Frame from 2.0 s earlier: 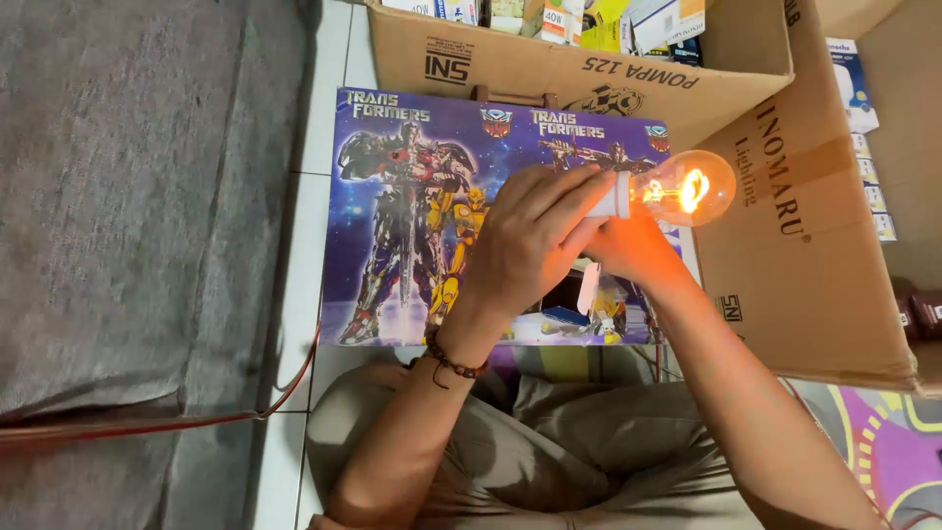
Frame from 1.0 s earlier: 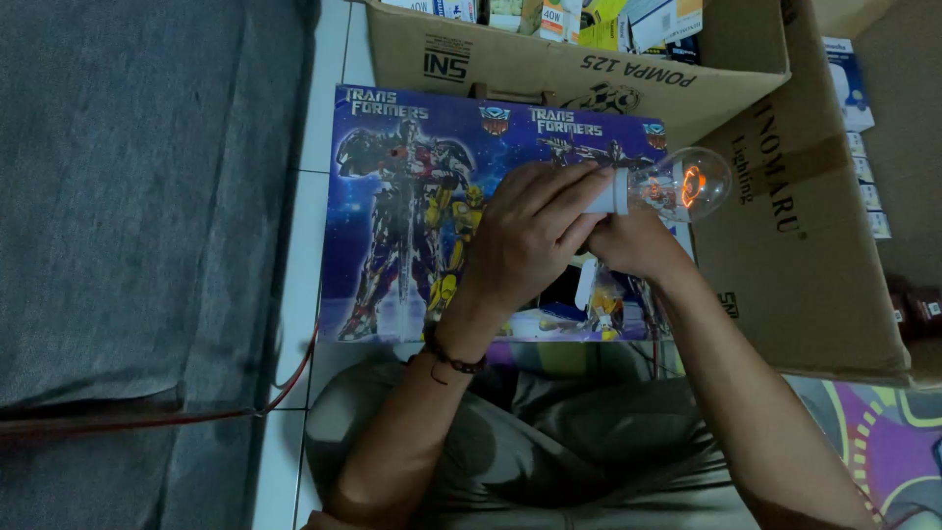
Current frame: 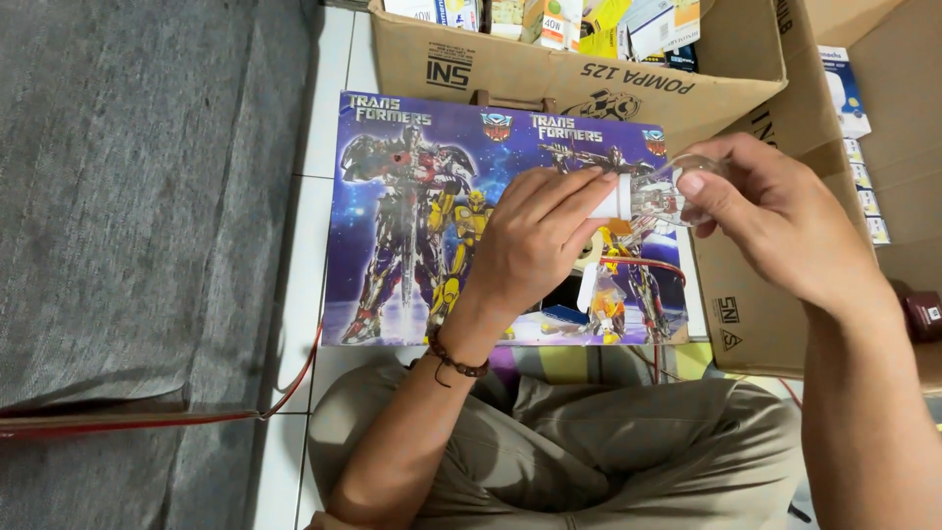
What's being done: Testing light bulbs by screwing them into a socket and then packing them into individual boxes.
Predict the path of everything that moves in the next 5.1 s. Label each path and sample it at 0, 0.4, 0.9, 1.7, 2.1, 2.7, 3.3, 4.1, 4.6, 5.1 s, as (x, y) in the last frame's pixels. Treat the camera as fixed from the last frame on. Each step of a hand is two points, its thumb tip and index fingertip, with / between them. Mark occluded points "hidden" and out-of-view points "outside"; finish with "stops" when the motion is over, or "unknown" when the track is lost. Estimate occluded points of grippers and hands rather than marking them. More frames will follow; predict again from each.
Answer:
clear incandescent light bulb: (689, 191) (688, 191) (687, 193) (686, 192) (686, 193) (735, 187) (725, 295) (630, 290) (607, 301) (588, 295)
small blue, white and black bulb box: (571, 296) (571, 296) (571, 296) (571, 296) (571, 296) (571, 296) (571, 296) (563, 315) (581, 300) (583, 296)
white gooseneck lamp socket with switch: (609, 197) (606, 195) (605, 196) (605, 196) (605, 196) (597, 194) (564, 185) stops
left hand: (605, 218)/(610, 179) (602, 214)/(608, 178) (603, 214)/(608, 177) (600, 215)/(608, 178) (600, 213)/(606, 178) (595, 216)/(594, 175) (573, 258)/(555, 291) (546, 287)/(545, 292) (569, 280)/(539, 300) (567, 280)/(539, 300)
right hand: (688, 180)/(680, 178) (689, 187)/(675, 184) (668, 244)/(676, 142) (685, 199)/(672, 185) (678, 231)/(676, 167) (724, 229)/(751, 147) (742, 318)/(745, 247) (632, 323)/(653, 250) (593, 332)/(608, 275) (584, 325)/(581, 273)

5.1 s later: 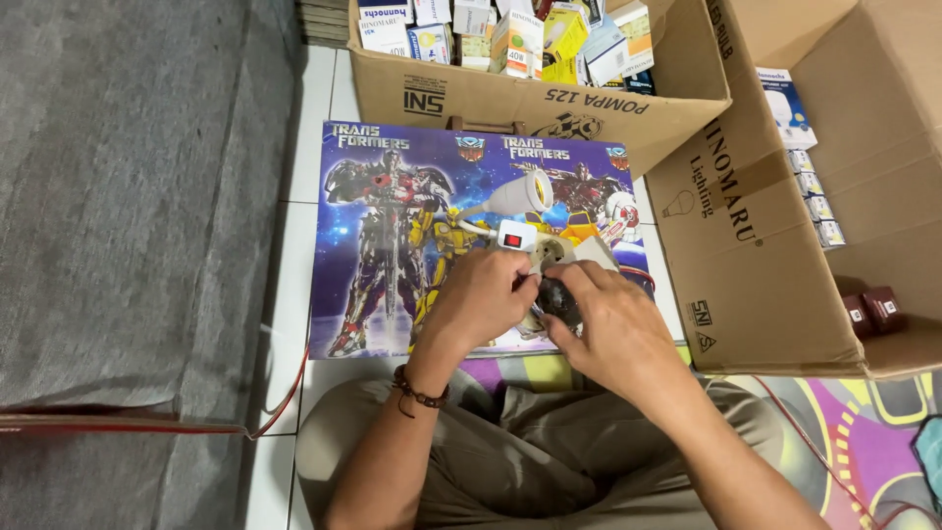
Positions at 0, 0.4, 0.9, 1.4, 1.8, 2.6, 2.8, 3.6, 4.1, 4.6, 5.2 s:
small blue, white and black bulb box: (551, 297) (548, 297) (550, 296) (553, 294) (553, 290) (544, 291) (542, 290) (540, 288) (552, 292) (813, 241) (888, 241)
left hand: (535, 283)/(511, 304) (531, 279)/(511, 301) (530, 278)/(509, 301) (536, 277)/(525, 299) (538, 292)/(540, 278) (528, 285)/(538, 272) (521, 282)/(537, 270) (520, 283)/(535, 268) (534, 285)/(537, 275) (784, 325)/(813, 254) (924, 354)/outside
right hand: (553, 324)/(549, 277) (539, 320)/(549, 279) (541, 320)/(545, 285) (571, 319)/(560, 299) (560, 305)/(586, 270) (549, 311)/(542, 275) (548, 313)/(538, 287) (529, 323)/(530, 283) (533, 315)/(557, 278) (809, 275)/(853, 235) (890, 249)/(913, 216)

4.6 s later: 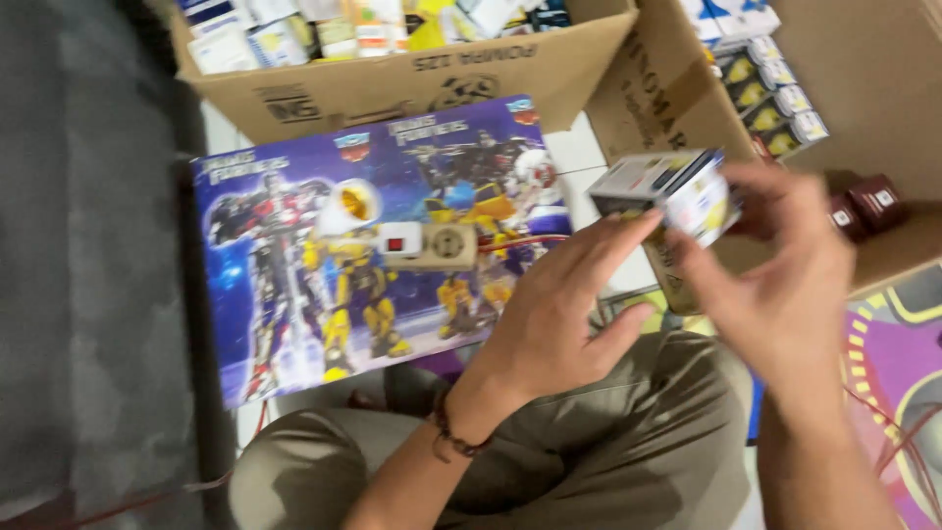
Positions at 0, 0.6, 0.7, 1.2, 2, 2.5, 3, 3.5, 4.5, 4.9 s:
small blue, white and black bulb box: (670, 196) (859, 133) (845, 144) (825, 168) (803, 166) (806, 158) stops
small blue, white and black bulb box: (280, 44) (280, 44) (280, 44) (280, 44) (280, 44) (280, 44) (280, 44) (271, 56) (457, 88) (526, 279)
left hand: (649, 305)/(658, 218) (900, 266)/(923, 210) (916, 263)/outside (878, 248)/(915, 186) (910, 225)/(921, 197) (669, 58)/(657, 21) (364, 95)/(381, 97) (248, 74)/(226, 23) (345, 267)/(369, 269) (514, 332)/(446, 262)
right hand: (683, 233)/(725, 173) (866, 140)/(892, 91) (856, 148)/(870, 112) (839, 173)/(870, 134) (805, 153)/(842, 144) (648, 37)/(660, 43) (404, 33)/(421, 40) (298, 64)/(250, 19) (475, 106)/(468, 38) (572, 282)/(560, 210)

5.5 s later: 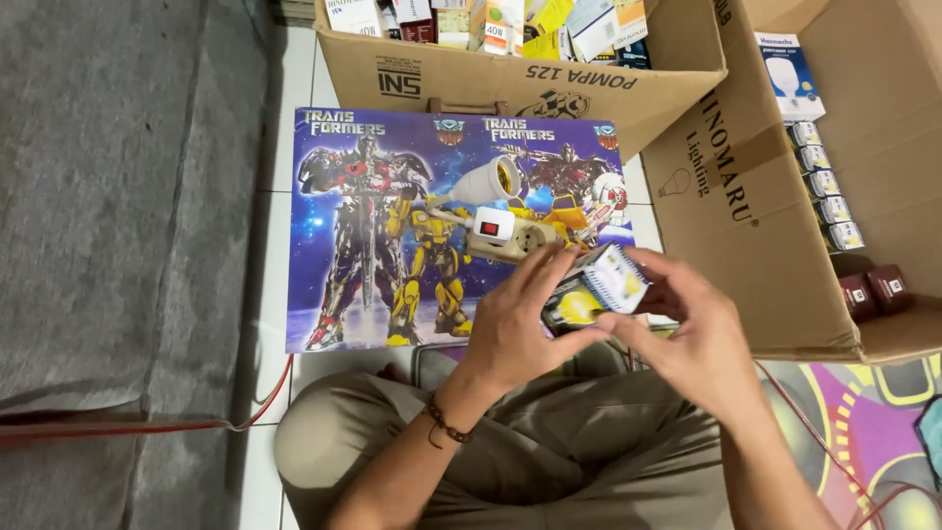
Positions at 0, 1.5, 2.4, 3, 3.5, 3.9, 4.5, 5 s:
clear incandescent light bulb: hidden hidden (621, 302) (625, 314) (626, 306) (736, 305) (664, 281) (617, 185)
small blue, white and black bulb box: (593, 290) (580, 287) (578, 296) (589, 305) (576, 306) (530, 301) (377, 252) hidden
left hand: (605, 334)/(573, 250) (573, 317)/(563, 250) (573, 324)/(574, 258) (573, 331)/(584, 272) (575, 339)/(575, 272) (533, 345)/(529, 273) (388, 289)/(369, 242) (464, 225)/(436, 144)
right hand: (604, 324)/(625, 252) (662, 303)/(658, 300) (629, 312)/(625, 285) (616, 339)/(631, 311) (627, 343)/(638, 288) (755, 354)/(764, 261) (693, 313)/(683, 248) (637, 210)/(634, 142)

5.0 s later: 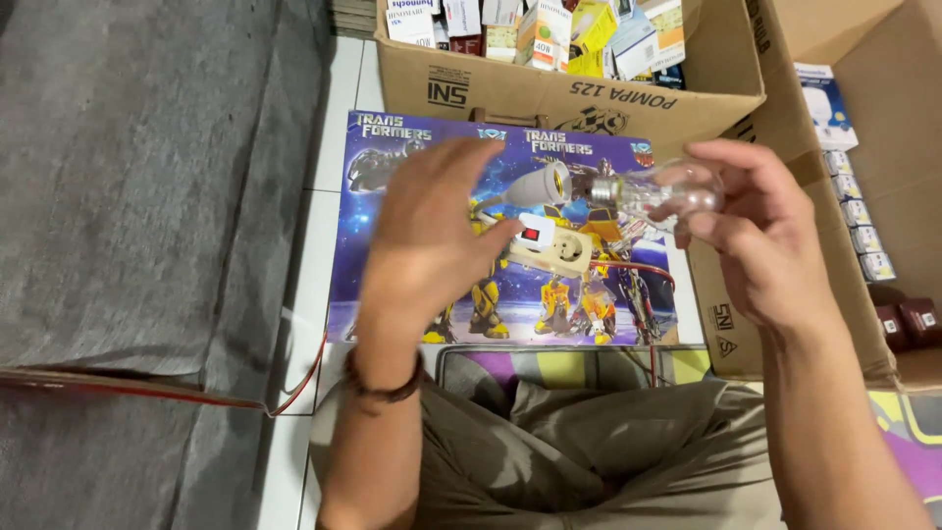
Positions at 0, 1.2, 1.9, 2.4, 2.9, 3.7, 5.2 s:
clear incandescent light bulb: (673, 194) (607, 162) (609, 169) stops
left hand: (518, 225)/(499, 147) (546, 208)/(540, 170) stops
right hand: (690, 219)/(692, 154) (613, 187)/(608, 124) (620, 187)/(634, 148) (622, 169)/(636, 154) (627, 195)/(617, 122) (621, 208)/(606, 135) (613, 209)/(605, 134)

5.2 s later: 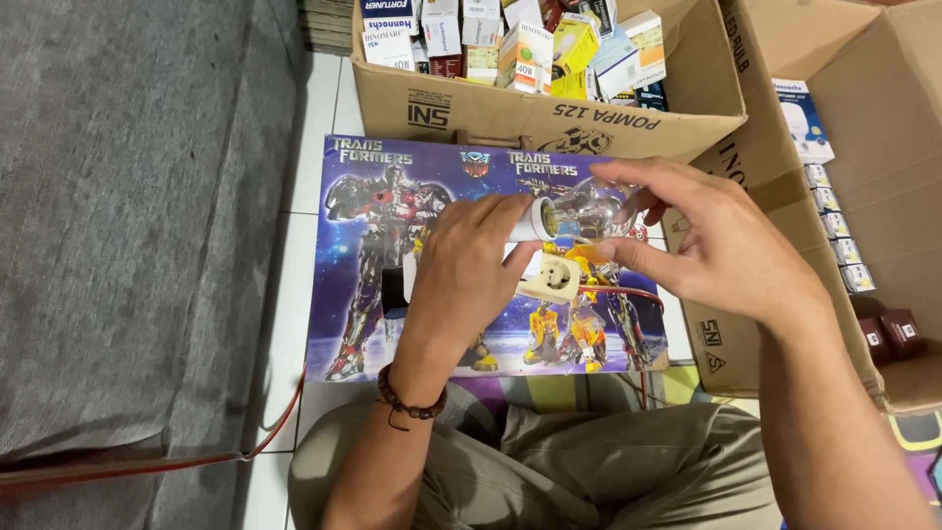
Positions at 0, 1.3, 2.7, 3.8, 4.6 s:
clear incandescent light bulb: (596, 211) (596, 212) (631, 224) stops
white gooseneck lamp socket with switch: (533, 221) (531, 219) (564, 227) stops
left hand: (536, 243)/(529, 205) (536, 237)/(528, 202) (566, 251)/(565, 210) stops
right hand: (602, 252)/(591, 172) (593, 243)/(591, 176) (550, 299)/(545, 285) (538, 306)/(538, 284) (540, 310)/(540, 281)

